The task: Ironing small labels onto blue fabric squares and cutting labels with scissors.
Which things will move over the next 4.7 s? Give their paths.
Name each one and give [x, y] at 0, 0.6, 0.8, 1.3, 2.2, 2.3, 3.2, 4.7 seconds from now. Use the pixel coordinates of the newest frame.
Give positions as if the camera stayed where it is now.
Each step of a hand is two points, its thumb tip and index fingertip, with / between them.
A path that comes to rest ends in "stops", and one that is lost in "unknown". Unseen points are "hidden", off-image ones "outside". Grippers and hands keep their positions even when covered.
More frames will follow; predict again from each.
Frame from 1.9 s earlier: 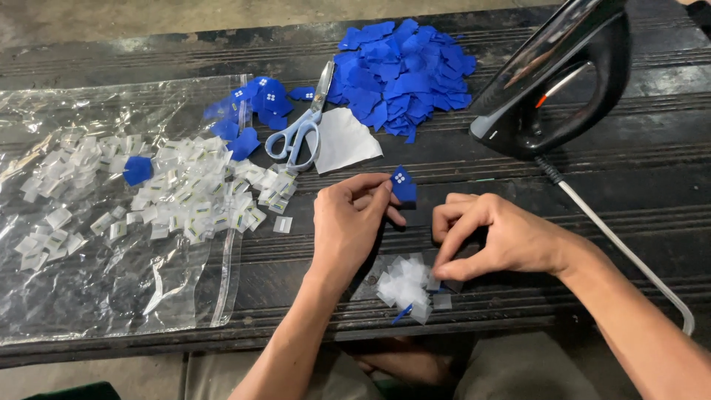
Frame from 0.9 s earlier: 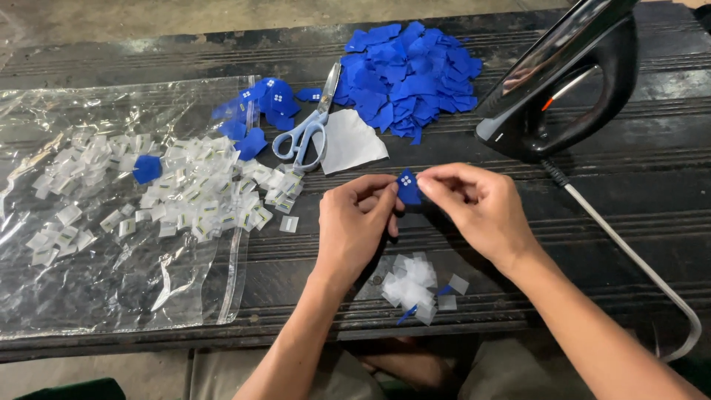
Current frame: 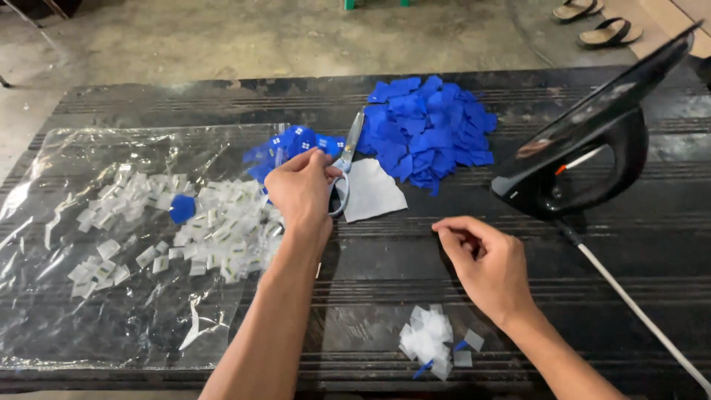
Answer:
blue fabric piece with white logo: [322, 146] [304, 151] stops
plain blue fabric piece: hidden hidden hidden [395, 155] [395, 155] [398, 156] [449, 217] [453, 219]
left hand: [323, 158]/[323, 152] [313, 185]/[321, 181] [343, 208]/[348, 198] [429, 202]/[413, 171] [430, 197]/[408, 167] [433, 198]/[418, 168] [423, 230]/[437, 217] [443, 284]/[441, 287]
right hand: [440, 233]/[437, 227] [438, 235]/[433, 236] [438, 235]/[435, 237] [440, 235]/[434, 235] [441, 236]/[433, 235] [441, 232]/[434, 228] [466, 222]/[461, 222] [472, 228]/[468, 219]

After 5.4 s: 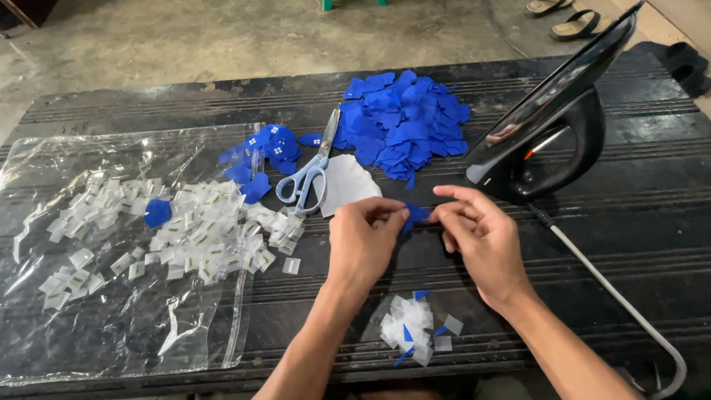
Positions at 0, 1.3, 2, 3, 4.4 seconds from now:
plain blue fabric piece: [414, 214] [410, 216] [414, 227] [414, 247] [405, 243]
left hand: [406, 215]/[402, 213] [401, 215]/[403, 213] [405, 221]/[406, 220] [413, 250]/[404, 236] [405, 234]/[400, 232]
right hand: [442, 212]/[434, 192] [427, 213]/[425, 208] [427, 218]/[427, 205] [450, 221]/[440, 213] [413, 235]/[410, 227]

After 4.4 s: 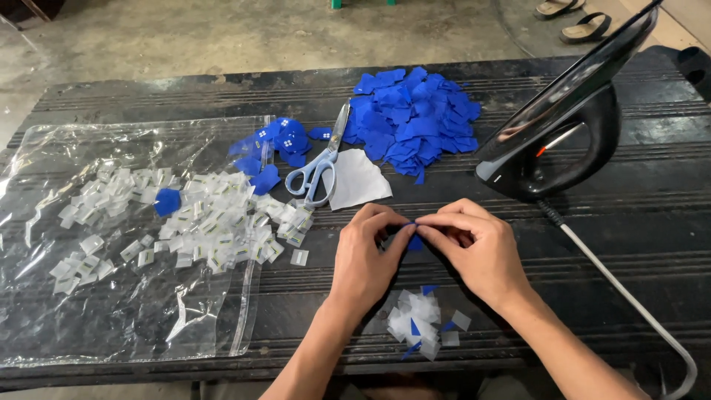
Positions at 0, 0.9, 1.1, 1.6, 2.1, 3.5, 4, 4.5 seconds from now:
plain blue fabric piece: [413, 236] [323, 207] [309, 208] [307, 209] [308, 212] [352, 181] stops
scissors with light blue handles: [327, 157] [327, 157] [326, 148] [328, 147] [330, 144] [389, 217] [390, 216] [395, 218]
left hand: [414, 227]/[409, 225] [315, 208]/[321, 201] [302, 213]/[305, 204] [298, 217]/[299, 207] [301, 218]/[301, 211] [345, 168]/[346, 172] stops
right hand: [421, 228]/[419, 220] [338, 170]/[328, 161] [303, 170]/[312, 166] [300, 179]/[320, 158] [328, 135]/[327, 146] [380, 243]/[387, 248] [383, 240]/[390, 249] [388, 239]/[398, 253]

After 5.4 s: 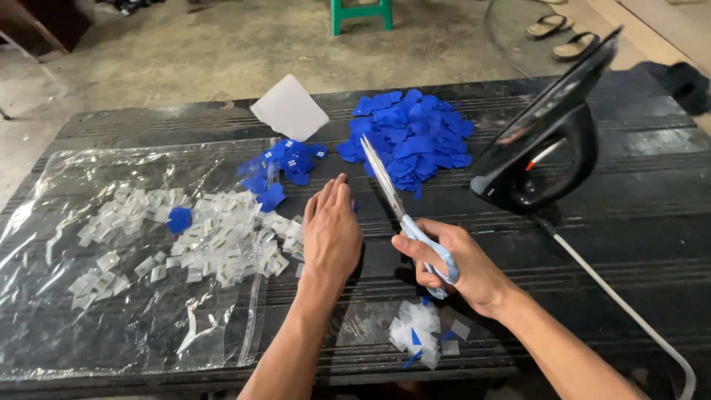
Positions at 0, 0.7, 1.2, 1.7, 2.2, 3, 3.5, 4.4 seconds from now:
plain blue fabric piece: [353, 207] [345, 208] [320, 221] [312, 220] [318, 207] [300, 203] [299, 202] [373, 187]
scissors with light blue handles: [405, 221] [403, 209] [347, 169] [325, 170] [320, 171] [292, 173] stops
white paper sheet: [289, 109] [289, 109] [289, 109] [289, 109] [289, 109] [289, 109] [176, 133] [319, 200]
left hand: [348, 205]/[351, 198] [349, 202]/[350, 202] [311, 219]/[319, 219] [306, 222]/[316, 215] [313, 197]/[312, 196] [216, 149]/[220, 150] [213, 152]/[209, 161] [336, 228]/[346, 217]
right hand: [396, 236]/[403, 254] [387, 257]/[397, 233] [326, 200]/[358, 211] [322, 202]/[344, 204] [330, 195]/[336, 204] [297, 198]/[302, 195] [299, 201]/[302, 199] [369, 191]/[369, 194]

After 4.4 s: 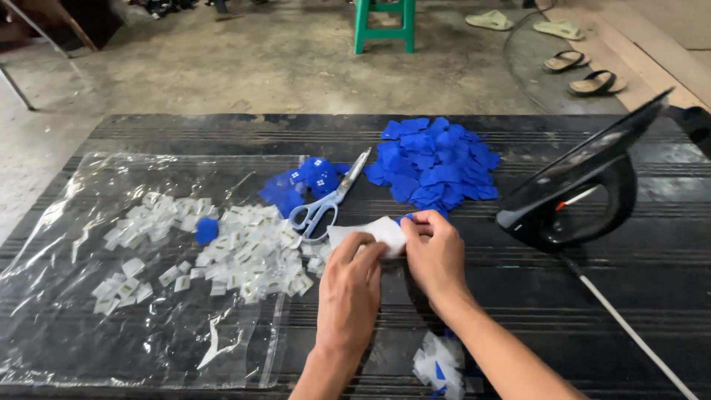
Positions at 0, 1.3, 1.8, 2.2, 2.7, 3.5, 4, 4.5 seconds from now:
plain blue fabric piece: [409, 219] [439, 242] [439, 243] [430, 230] [431, 233] [452, 263] stops
scissors with light blue handles: [333, 198] [350, 195] [358, 191] stops
white paper sheet: [370, 236] [412, 243] [412, 243] [412, 243] [396, 232] [402, 238] [420, 247] [418, 244]
left hand: [374, 259]/[385, 249] [345, 235]/[354, 217] [364, 221]/[366, 207] [362, 248]/[372, 238] [387, 281]/[392, 251] [394, 281]/[394, 243] [396, 283]/[401, 261] [388, 277]/[392, 258]
right hand: [405, 223]/[403, 225] [430, 246]/[433, 238] [432, 247]/[434, 239] [428, 234]/[429, 232] [421, 232]/[422, 231] [462, 269]/[453, 260] stops

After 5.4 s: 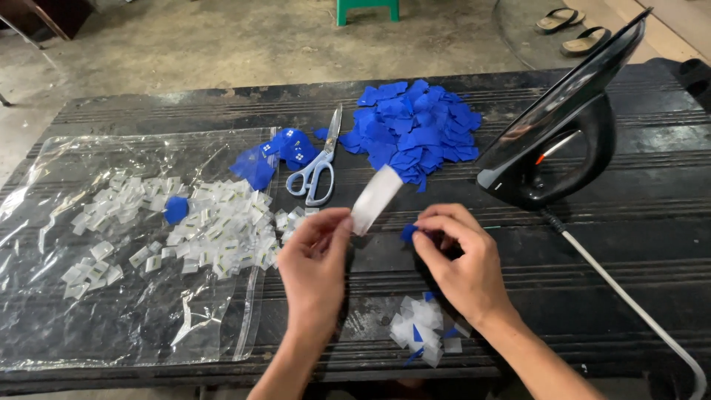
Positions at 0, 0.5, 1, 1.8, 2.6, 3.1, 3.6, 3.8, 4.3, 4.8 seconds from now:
plain blue fabric piece: [409, 233] [418, 229] [435, 217] [443, 214] [432, 218] [414, 241] [413, 254] [413, 254] hidden hidden
white paper sheet: [375, 200] [392, 218] [394, 210] [396, 213] [381, 200] [364, 207] [386, 209] [400, 214] [415, 222] [414, 217]
left hand: [352, 226]/[351, 213] [343, 219]/[360, 211] [353, 216]/[353, 216] [351, 218]/[342, 211] [377, 230]/[373, 218] [361, 221]/[364, 217] [388, 247]/[368, 211] [396, 254]/[384, 217] [410, 256]/[397, 222] [410, 253]/[394, 224]
right hand: [418, 234]/[412, 233] [425, 230]/[420, 231] [441, 222]/[441, 212] [446, 221]/[449, 213] [438, 222]/[436, 211] [414, 249]/[421, 229] [426, 240]/[422, 229] [442, 205]/[427, 218] [413, 207]/[410, 207] [427, 208]/[422, 227]

